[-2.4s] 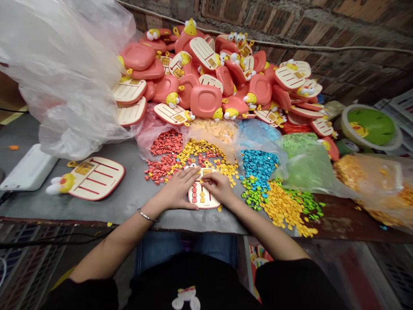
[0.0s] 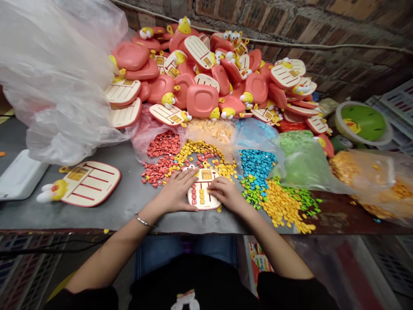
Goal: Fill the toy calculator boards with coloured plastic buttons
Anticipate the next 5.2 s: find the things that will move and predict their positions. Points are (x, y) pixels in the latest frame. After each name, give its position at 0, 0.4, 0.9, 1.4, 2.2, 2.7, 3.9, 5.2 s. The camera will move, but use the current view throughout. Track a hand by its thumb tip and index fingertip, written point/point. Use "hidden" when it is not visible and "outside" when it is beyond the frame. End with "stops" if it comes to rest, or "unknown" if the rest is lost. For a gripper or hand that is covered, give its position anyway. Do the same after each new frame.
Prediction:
small blue plastic button: hidden hidden hidden (248, 164) (215, 171) (216, 171) (212, 201) (212, 201)
right hand: (209, 190)/(208, 192) (202, 188)/(200, 190) (252, 164)/(252, 157) (243, 160)/(244, 165) (213, 171)/(211, 174) (215, 172)/(212, 173) (219, 172)/(219, 173) (246, 167)/(243, 165)

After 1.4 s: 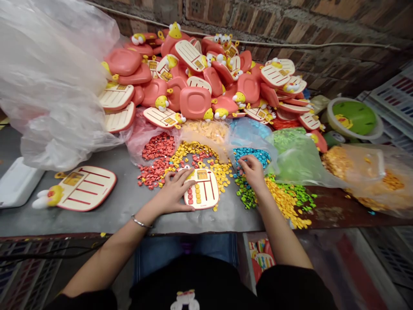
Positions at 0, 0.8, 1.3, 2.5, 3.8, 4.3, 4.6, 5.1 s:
small blue plastic button: (241, 162) (209, 170) (210, 171) (207, 201) stops
right hand: (236, 159)/(238, 163) (207, 171)/(206, 173) (210, 172)/(206, 173) (213, 172)/(213, 173) (240, 165)/(237, 164) (240, 164)/(235, 165) (218, 169)/(215, 167) (211, 175)/(210, 179)

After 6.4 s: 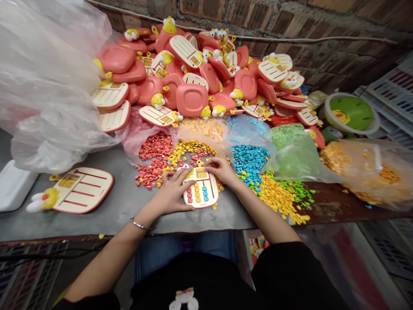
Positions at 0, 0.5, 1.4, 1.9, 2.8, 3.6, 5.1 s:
small green plastic button: hidden hidden (237, 173) (211, 171) (215, 200) stops
right hand: (205, 168)/(205, 168) (209, 179)/(206, 182) (237, 175)/(233, 178) (213, 172)/(209, 173) (233, 184)/(231, 186) (212, 173)/(208, 175) (210, 175)/(209, 179)

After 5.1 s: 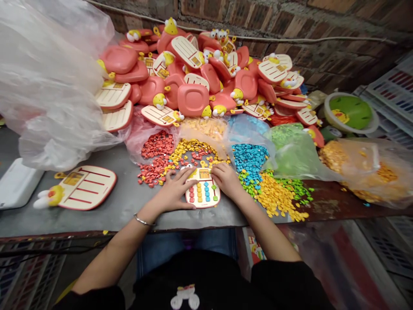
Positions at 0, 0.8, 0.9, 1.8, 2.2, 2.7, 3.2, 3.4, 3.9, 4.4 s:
right hand: (211, 174)/(210, 177) (237, 190)/(233, 192) (232, 185)/(230, 187) (223, 186)/(220, 187) (227, 189)/(226, 191) (229, 197)/(227, 199) (232, 201)/(226, 201) (231, 202)/(226, 203) (214, 172)/(213, 175) (210, 174)/(209, 169)

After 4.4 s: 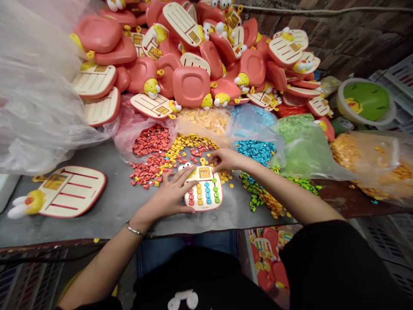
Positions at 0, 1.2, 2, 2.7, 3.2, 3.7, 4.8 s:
red and cream toy calculator board: (203, 188) (205, 198) outside hidden hidden hidden hidden
red and cream toy calculator board: (225, 91) (225, 91) (225, 91) (225, 91) (222, 89) (195, 206) (197, 191)
small blue plastic button: (209, 201) (206, 209) hidden hidden hidden hidden hidden
left hand: (195, 209)/(199, 182) (193, 208)/(201, 179) (192, 193)/(197, 173) (187, 191)/(193, 179) (186, 185)/(189, 173) (168, 172)/(174, 164) (190, 213)/(192, 177)
right hand: (211, 173)/(210, 168) (213, 173)/(212, 178) unknown

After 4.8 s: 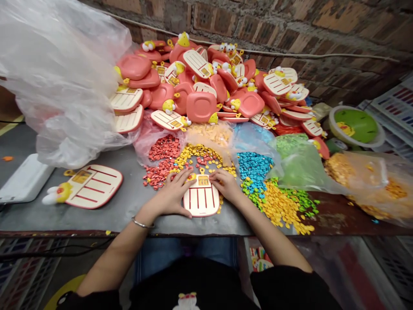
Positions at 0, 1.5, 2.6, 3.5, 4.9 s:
small red plastic button: hidden (191, 186) (184, 192) (189, 202) (189, 202)
left hand: (194, 215)/(198, 182) (194, 216)/(197, 179) (194, 218)/(198, 173) (196, 215)/(198, 178) (196, 214)/(198, 173)
right hand: (211, 180)/(210, 183) (194, 190)/(194, 172) (189, 191)/(190, 189) (203, 161)/(201, 162) (192, 199)/(189, 179)

